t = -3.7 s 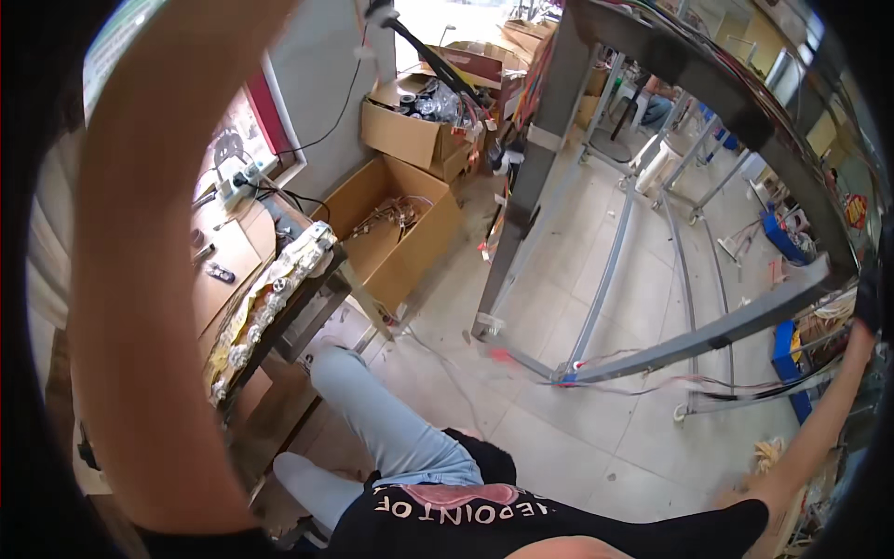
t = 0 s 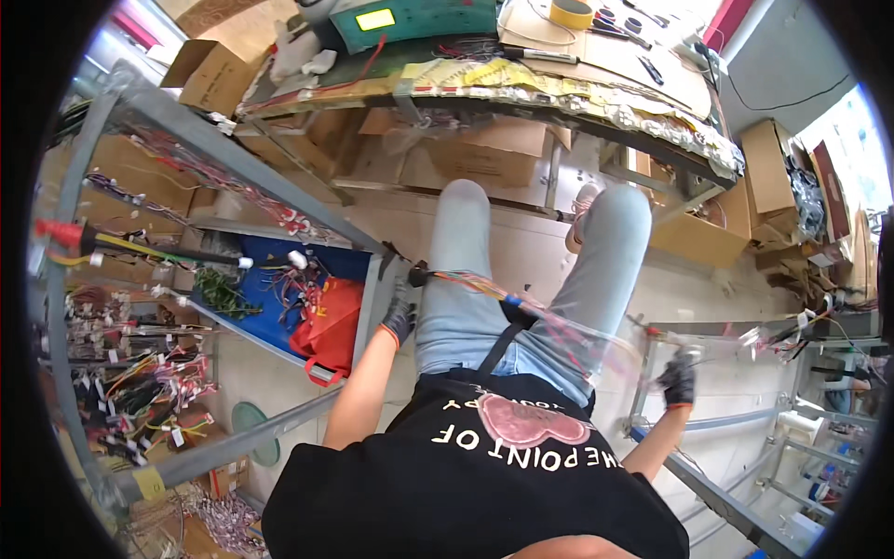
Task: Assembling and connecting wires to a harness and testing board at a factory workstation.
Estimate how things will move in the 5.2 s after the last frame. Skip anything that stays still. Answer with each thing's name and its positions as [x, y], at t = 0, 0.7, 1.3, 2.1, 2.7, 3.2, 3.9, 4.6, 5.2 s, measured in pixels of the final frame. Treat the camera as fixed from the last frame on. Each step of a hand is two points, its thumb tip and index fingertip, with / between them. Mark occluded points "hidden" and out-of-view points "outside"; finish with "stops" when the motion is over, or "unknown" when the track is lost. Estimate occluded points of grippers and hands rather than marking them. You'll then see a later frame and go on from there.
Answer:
multicolored wire harness with connectors: [524, 305] [410, 286] [405, 248] [415, 237] [433, 212] [445, 223] [450, 202] [456, 197] [468, 207]
left hand: [423, 270]/[425, 270] [399, 285]/[409, 263] [419, 276]/[415, 253] [412, 258]/[422, 239] [439, 220]/[454, 204] [445, 215]/[464, 198] [453, 206]/[470, 194] [457, 209]/[474, 192] [466, 208]/[485, 187]
right hand: [681, 362]/[687, 354] [477, 193]/[470, 181] [430, 120]/[427, 128] [453, 156]/[451, 153] [460, 115]/[451, 124] [489, 141]/[486, 144] [495, 119]/[492, 122] [495, 118]/[492, 126] [518, 145]/[511, 148]

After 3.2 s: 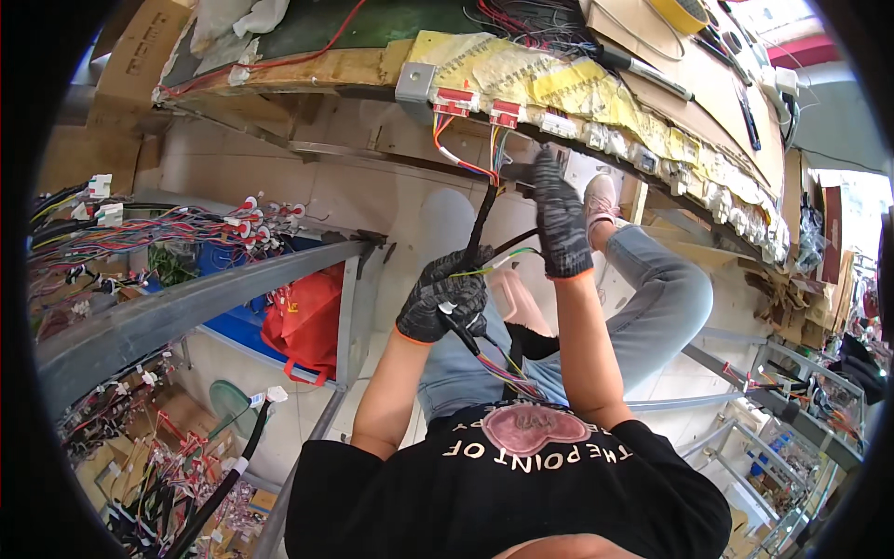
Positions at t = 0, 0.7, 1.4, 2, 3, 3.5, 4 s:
multicolored wire harness with connectors: [461, 286] [474, 272] [482, 262] [498, 277] [527, 270] [524, 280] [544, 270]
left hand: [464, 284]/[486, 248] [475, 269]/[495, 242] [479, 271]/[499, 239] [495, 276]/[518, 238] [536, 265]/[562, 260] [539, 344]/[543, 328] [574, 321]/[576, 340]
right hand: [527, 163]/[517, 158] [557, 155]/[545, 150] [554, 150]/[543, 154] [577, 195]/[561, 188] [591, 197]/[577, 195] [593, 195]/[576, 195] [589, 194]/[583, 177]

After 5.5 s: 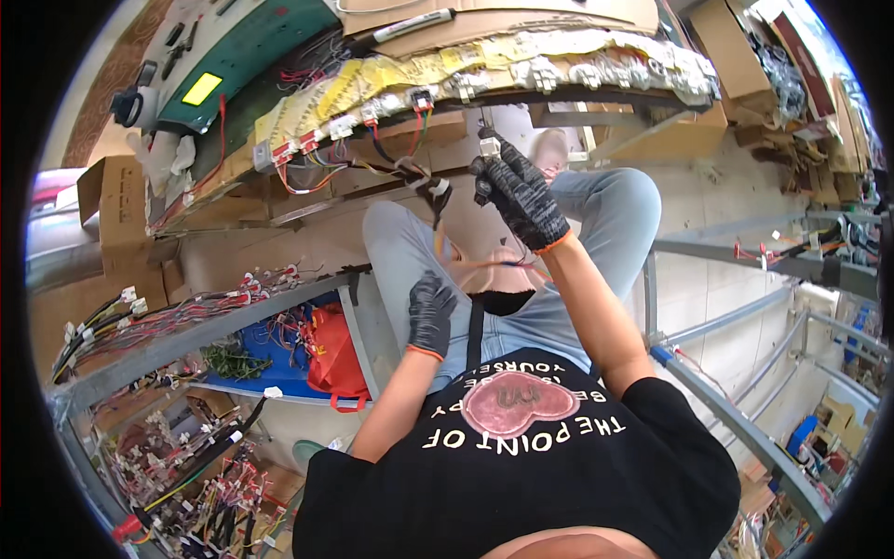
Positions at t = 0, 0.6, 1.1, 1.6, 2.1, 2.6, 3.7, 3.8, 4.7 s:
multicolored wire harness with connectors: [444, 224] [444, 176] [487, 208] [511, 239] [542, 208] [565, 198] [568, 181] [524, 184] [505, 165]
left hand: [431, 276]/[437, 275] [622, 318]/[638, 313] [607, 261]/[602, 250] [532, 243]/[529, 240] [581, 266]/[590, 243] [560, 181]/[557, 177] [581, 166]/[562, 133] [649, 258]/[626, 227] [576, 187]/[571, 146]
right hand: [496, 160]/[486, 143] [468, 124]/[480, 110] [599, 259]/[595, 245] [530, 300]/[527, 275] [689, 186]/[682, 153] [590, 116]/[590, 104] [644, 228]/[634, 228] [582, 257]/[588, 242] [612, 120]/[615, 98]

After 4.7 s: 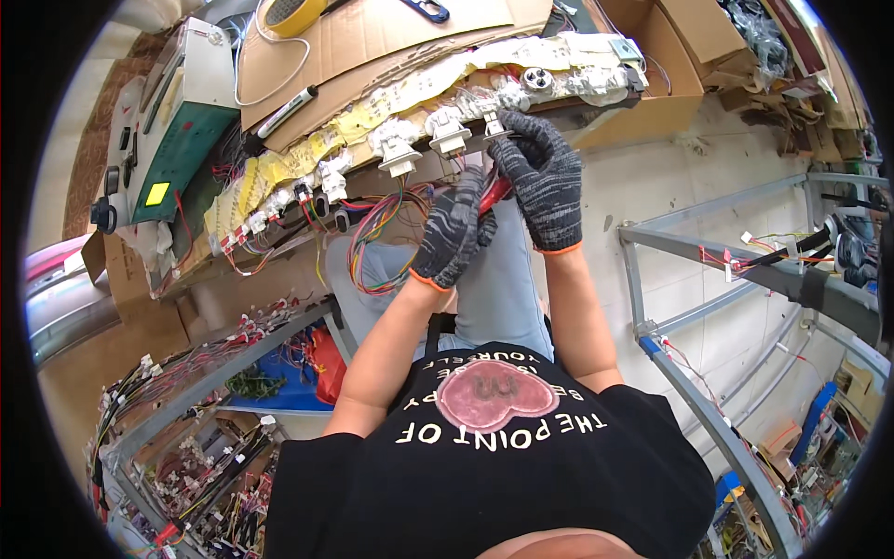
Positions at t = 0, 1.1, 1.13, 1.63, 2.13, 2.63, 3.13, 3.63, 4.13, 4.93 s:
multicolored wire harness with connectors: [398, 224] [435, 234] [450, 257] [470, 262] [464, 232] [476, 228] [469, 228] [462, 231] [459, 232] [456, 226]
left hand: [487, 221]/[477, 178] [597, 246]/[580, 179] [618, 251]/[598, 199] [615, 268]/[622, 253] [581, 246]/[596, 238] [543, 240]/[558, 221] [521, 233]/[527, 208] [526, 230]/[525, 205] [522, 259]/[527, 240] [547, 248]/[550, 225]
right hand: [500, 151]/[503, 123] [554, 213]/[553, 212] [519, 232]/[521, 222] [586, 291]/[567, 293] [651, 161]/[642, 148] [665, 118]/[655, 113] [639, 104]/[628, 107] [587, 136]/[579, 126] [609, 105]/[600, 116] [584, 120]/[562, 114]

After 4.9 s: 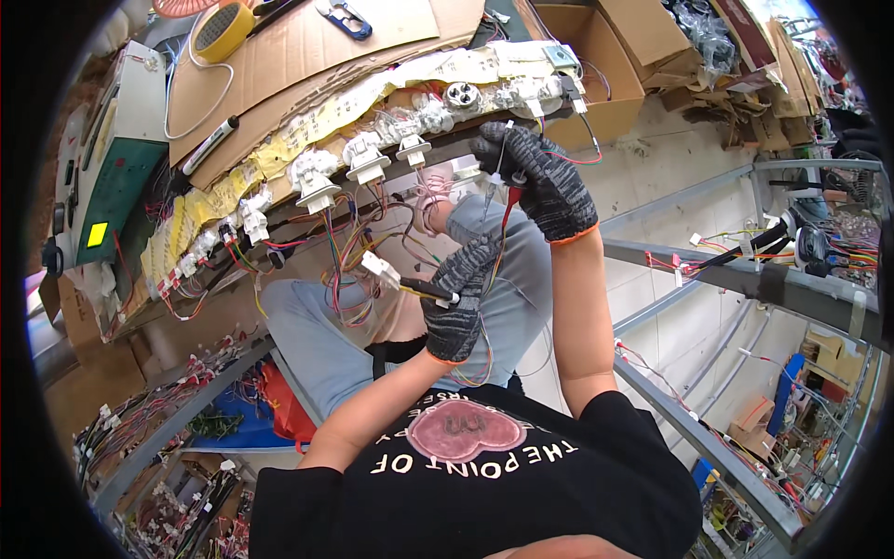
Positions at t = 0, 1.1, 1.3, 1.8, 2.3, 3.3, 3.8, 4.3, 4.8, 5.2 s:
multicolored wire harness with connectors: [384, 259] [393, 245] [376, 251] [361, 251] [365, 244] [356, 259] [342, 259] [340, 247] [334, 251] [378, 231]
left hand: [482, 273]/[484, 249] [452, 249]/[431, 224] [457, 265]/[448, 243] [484, 241]/[465, 205] [472, 239]/[467, 195] [356, 314]/[352, 295] [275, 273]/[277, 255] [264, 247]/[261, 231] [280, 273]/[256, 259] [261, 302]/[266, 301]
right hand: [515, 135]/[492, 130] [520, 114]/[513, 121] [552, 135]/[566, 135] [472, 145]/[456, 157] [500, 141]/[483, 138] [501, 84]/[498, 56] [526, 86]/[512, 47] [524, 84]/[517, 50] [532, 108]/[521, 60] [537, 102]/[523, 56]

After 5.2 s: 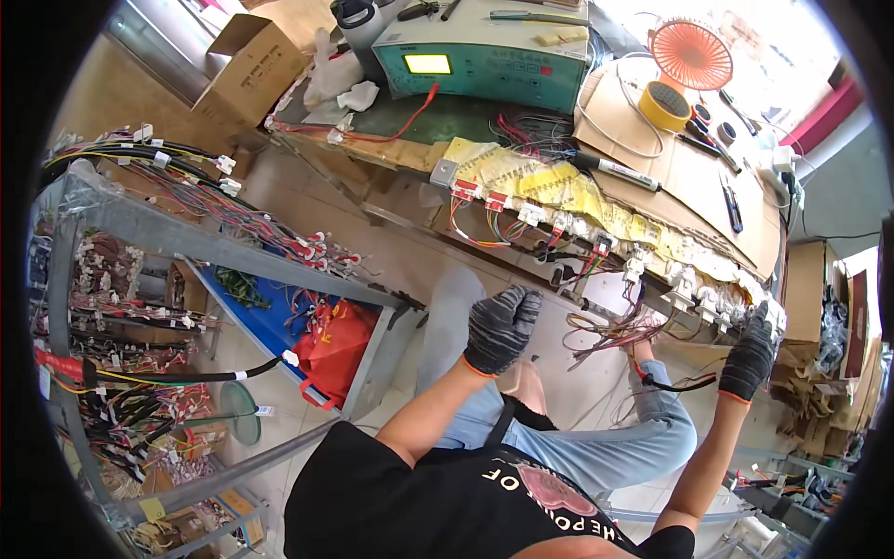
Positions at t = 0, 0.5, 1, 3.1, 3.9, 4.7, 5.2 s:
left hand: [530, 297]/[529, 298] [493, 257]/[485, 241] [507, 232]/[502, 227] [491, 239]/[493, 227] [520, 231]/[527, 233] [520, 226]/[522, 231] [607, 175]/[609, 151]
right hand: [756, 336]/[767, 305] [757, 332]/[768, 304] [756, 332]/[768, 305] [739, 349]/[742, 335] [761, 347]/[758, 339] [763, 343]/[751, 338] [741, 371]/[747, 367]

